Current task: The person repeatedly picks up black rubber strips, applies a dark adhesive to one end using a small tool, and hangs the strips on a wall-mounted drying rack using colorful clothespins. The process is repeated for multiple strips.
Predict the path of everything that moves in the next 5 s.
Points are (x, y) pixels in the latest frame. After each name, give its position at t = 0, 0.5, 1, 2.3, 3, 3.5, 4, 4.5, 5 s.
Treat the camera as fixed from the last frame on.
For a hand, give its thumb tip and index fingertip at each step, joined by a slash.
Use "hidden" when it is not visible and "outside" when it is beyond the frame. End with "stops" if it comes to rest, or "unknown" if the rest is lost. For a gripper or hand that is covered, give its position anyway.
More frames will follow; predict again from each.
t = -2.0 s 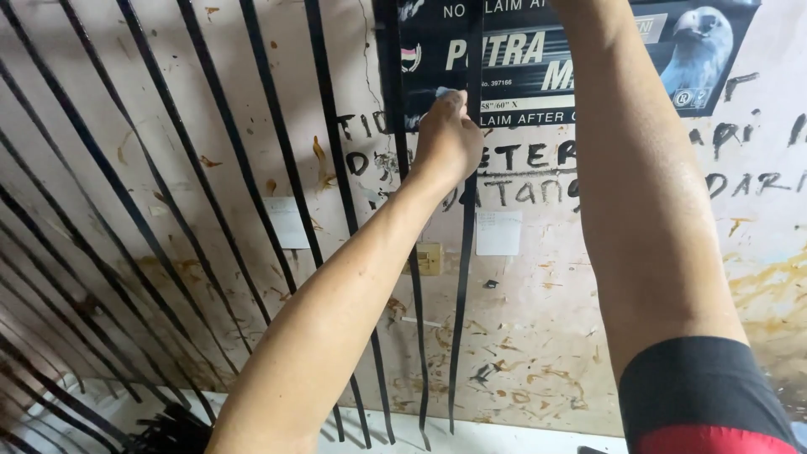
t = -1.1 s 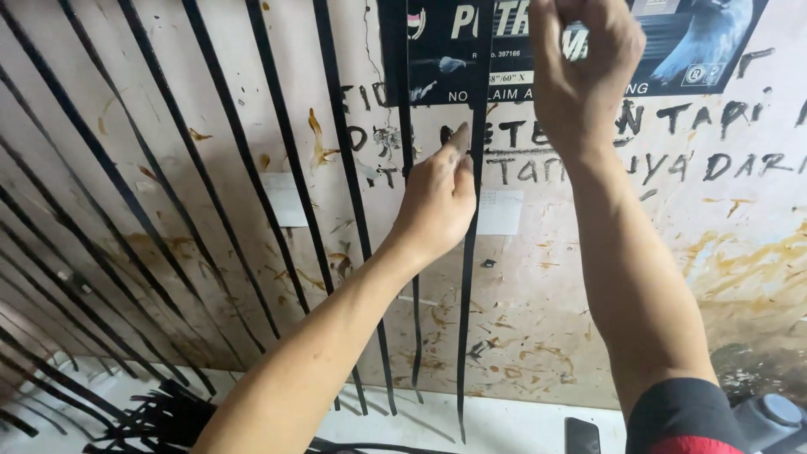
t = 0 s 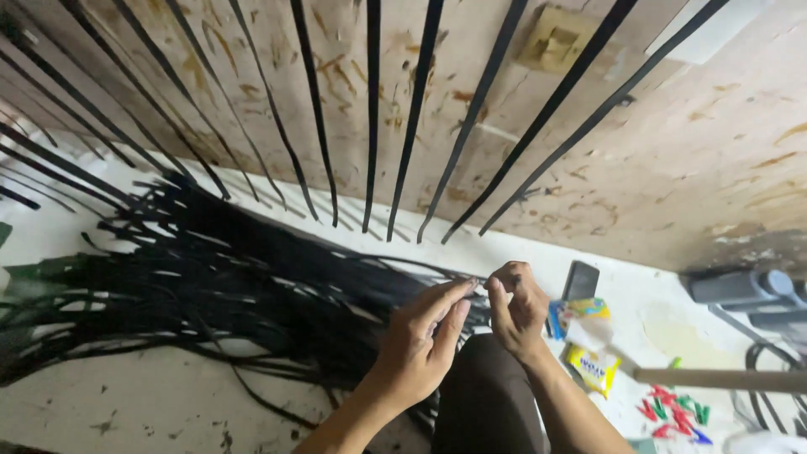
black rubber strip: hidden hidden (190, 395) outside outside outside outside outside outside
left hand: (466, 307)/(476, 283) (352, 403)/(371, 378) (325, 439)/(343, 425) outside outside outside outside outside outside
right hand: (494, 282)/(500, 286) (404, 377)/(409, 386) (390, 441)/(389, 436) outside/(382, 451) outside outside outside outside outside

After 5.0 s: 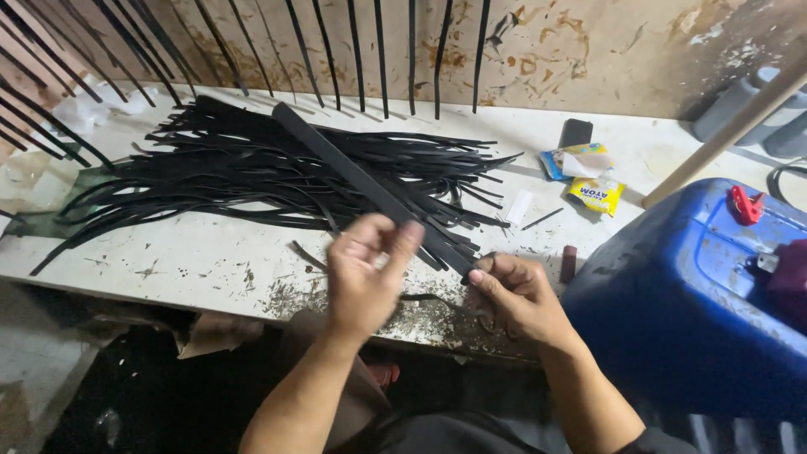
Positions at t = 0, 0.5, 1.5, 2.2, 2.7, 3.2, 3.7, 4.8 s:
black rubber strip: (372, 192) (422, 244) (462, 250) (464, 128) (521, 182) (626, 180) outside outside
left hand: (419, 235)/(416, 250) (415, 245)/(419, 254) (448, 235)/(450, 243) (483, 159)/(477, 175) (504, 154)/(501, 168) (620, 148)/(588, 151) outside/(785, 230) outside
right hand: (466, 278)/(463, 290) (475, 276)/(476, 292) (503, 291)/(503, 300) (509, 251)/(507, 263) (532, 266)/(533, 273) (606, 260)/(607, 266) (796, 290)/outside outside

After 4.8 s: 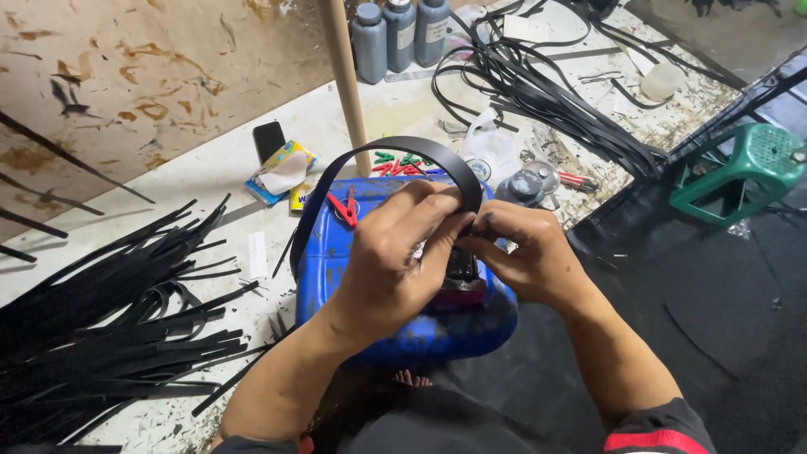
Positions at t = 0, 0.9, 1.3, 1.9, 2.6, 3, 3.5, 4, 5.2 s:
black rubber strip: (410, 144) (414, 158) (406, 157) (372, 216) (398, 245) (431, 250) (449, 250) (454, 250) (456, 252)
left hand: (468, 211)/(469, 209) (465, 221)/(460, 217) (458, 221)/(450, 218) (401, 234)/(388, 240) (404, 260)/(403, 243) (419, 253)/(421, 252) (441, 253)/(438, 258) (439, 254)/(434, 261) (443, 257)/(444, 264)
right hand: (458, 239)/(474, 242) (457, 237)/(470, 246) (461, 238)/(469, 245) (455, 240)/(459, 243) (453, 248)/(458, 248) (458, 249)/(464, 249) (471, 249)/(477, 252) stops

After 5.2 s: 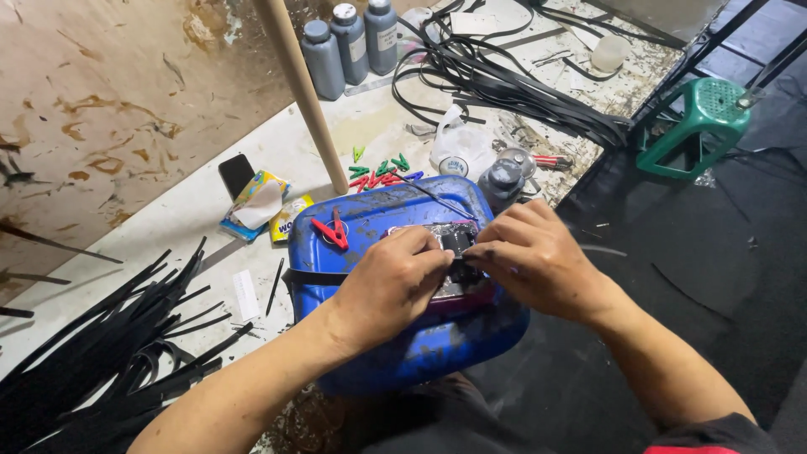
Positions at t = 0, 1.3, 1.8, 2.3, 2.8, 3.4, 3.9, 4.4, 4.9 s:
black rubber strip: (456, 257) (468, 258) (468, 256) (464, 257) (467, 258) (471, 257) (462, 256) (466, 260) (474, 258)
right hand: (473, 254)/(481, 257) (490, 255)/(496, 255) (487, 256)/(494, 256) (481, 257)/(487, 255) (485, 256)/(494, 259) (489, 255)/(498, 257) (478, 258)/(489, 260) (486, 258)/(498, 261) (497, 255)/(506, 257)

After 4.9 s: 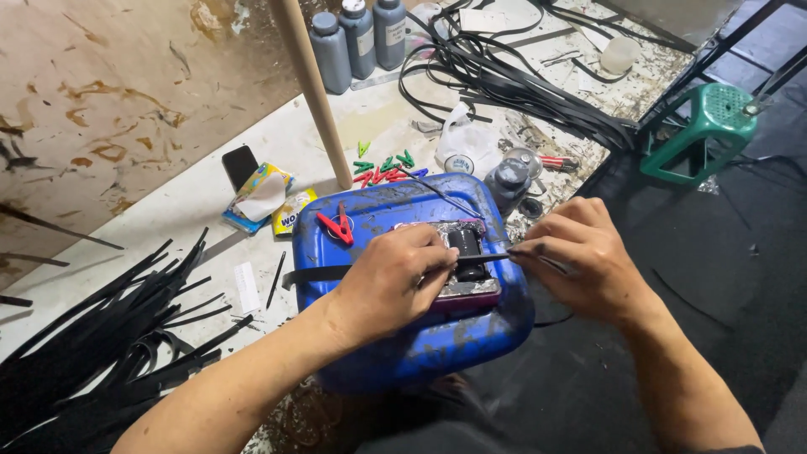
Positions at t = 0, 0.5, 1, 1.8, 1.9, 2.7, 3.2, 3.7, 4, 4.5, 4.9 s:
black rubber strip: (479, 257) (473, 258) (464, 257) (465, 257) (474, 261) (478, 259) (472, 258) (464, 258) (465, 257) (477, 259) (500, 257)
left hand: (450, 264)/(454, 268) (451, 264)/(453, 270) (452, 263)/(455, 269) (451, 263)/(454, 270) (451, 263)/(453, 269) (451, 262)/(453, 268) (451, 261)/(454, 266) (450, 262)/(455, 266) (452, 262)/(455, 266) (456, 261)/(452, 267) (472, 256)/(463, 264)
right hand: (502, 255)/(511, 257) (492, 259)/(500, 259) (482, 258)/(491, 261) (482, 258)/(492, 261) (494, 259)/(503, 261) (500, 258)/(510, 259) (491, 258)/(499, 259) (482, 258)/(488, 260) (483, 259)/(491, 260) (495, 255)/(502, 258) (510, 257)/(514, 258)

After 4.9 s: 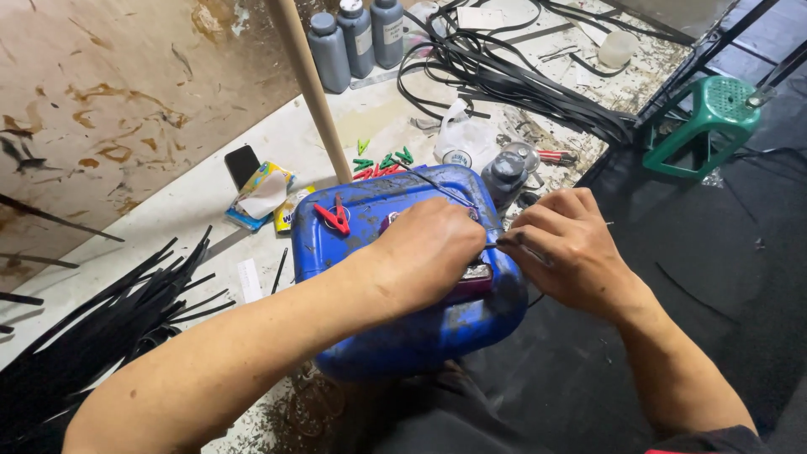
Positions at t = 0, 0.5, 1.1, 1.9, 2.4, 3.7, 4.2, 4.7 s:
black rubber strip: (493, 245) (501, 240) (498, 236) (497, 241) (528, 248) outside outside outside
left hand: (466, 245)/(458, 253) (469, 233)/(463, 242) (468, 242)/(466, 248) (473, 243)/(475, 227) (498, 261)/(497, 234) outside outside outside
right hand: (502, 244)/(507, 245) (520, 239)/(531, 238) (500, 242)/(536, 241) (507, 234)/(538, 257) (544, 254)/(583, 279) outside outside outside

